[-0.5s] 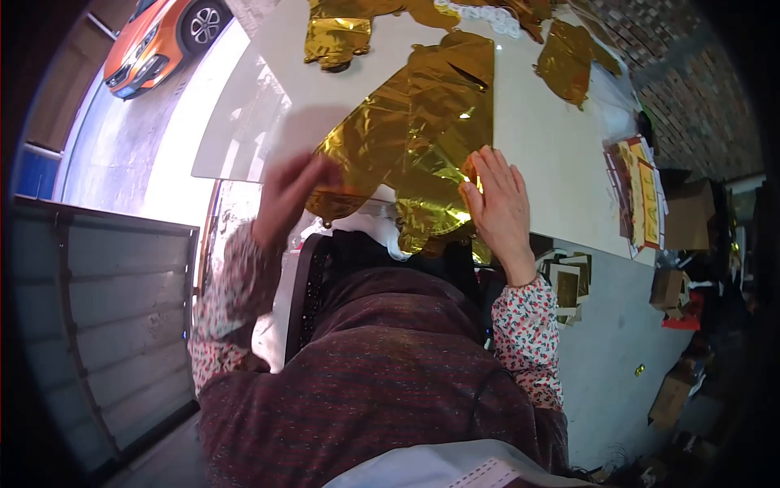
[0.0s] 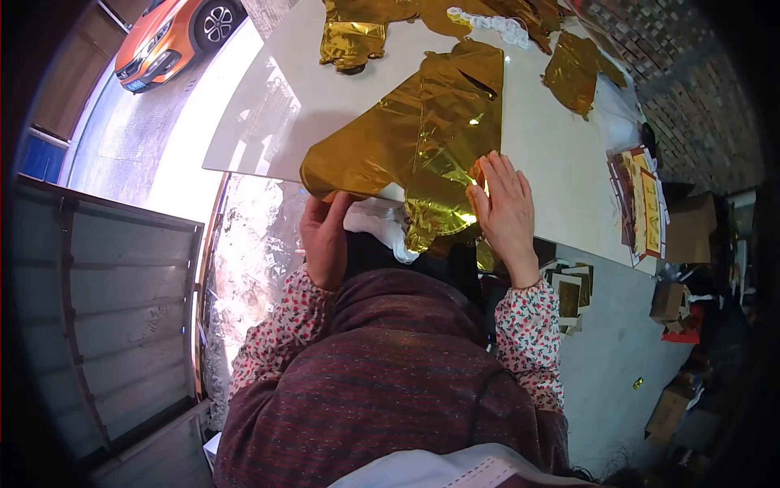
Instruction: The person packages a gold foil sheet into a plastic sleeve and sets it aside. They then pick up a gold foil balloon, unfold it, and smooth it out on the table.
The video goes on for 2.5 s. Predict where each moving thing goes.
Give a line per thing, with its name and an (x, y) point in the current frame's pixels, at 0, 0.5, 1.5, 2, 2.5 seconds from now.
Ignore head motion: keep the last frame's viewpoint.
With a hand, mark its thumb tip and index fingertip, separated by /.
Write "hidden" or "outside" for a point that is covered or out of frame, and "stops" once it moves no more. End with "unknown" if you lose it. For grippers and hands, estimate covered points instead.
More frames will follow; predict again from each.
gold foil balloon: (446, 144) (464, 132) (465, 131) (468, 140) (473, 134)
left hand: (343, 197)/(342, 182) (454, 227)/(460, 215) (435, 110)/(437, 76) (437, 108)/(440, 76) (448, 104)/(454, 65)
right hand: (475, 187)/(486, 158) (498, 192)/(503, 158) (481, 219)/(485, 206) (532, 139)/(531, 124) (512, 104)/(511, 94)

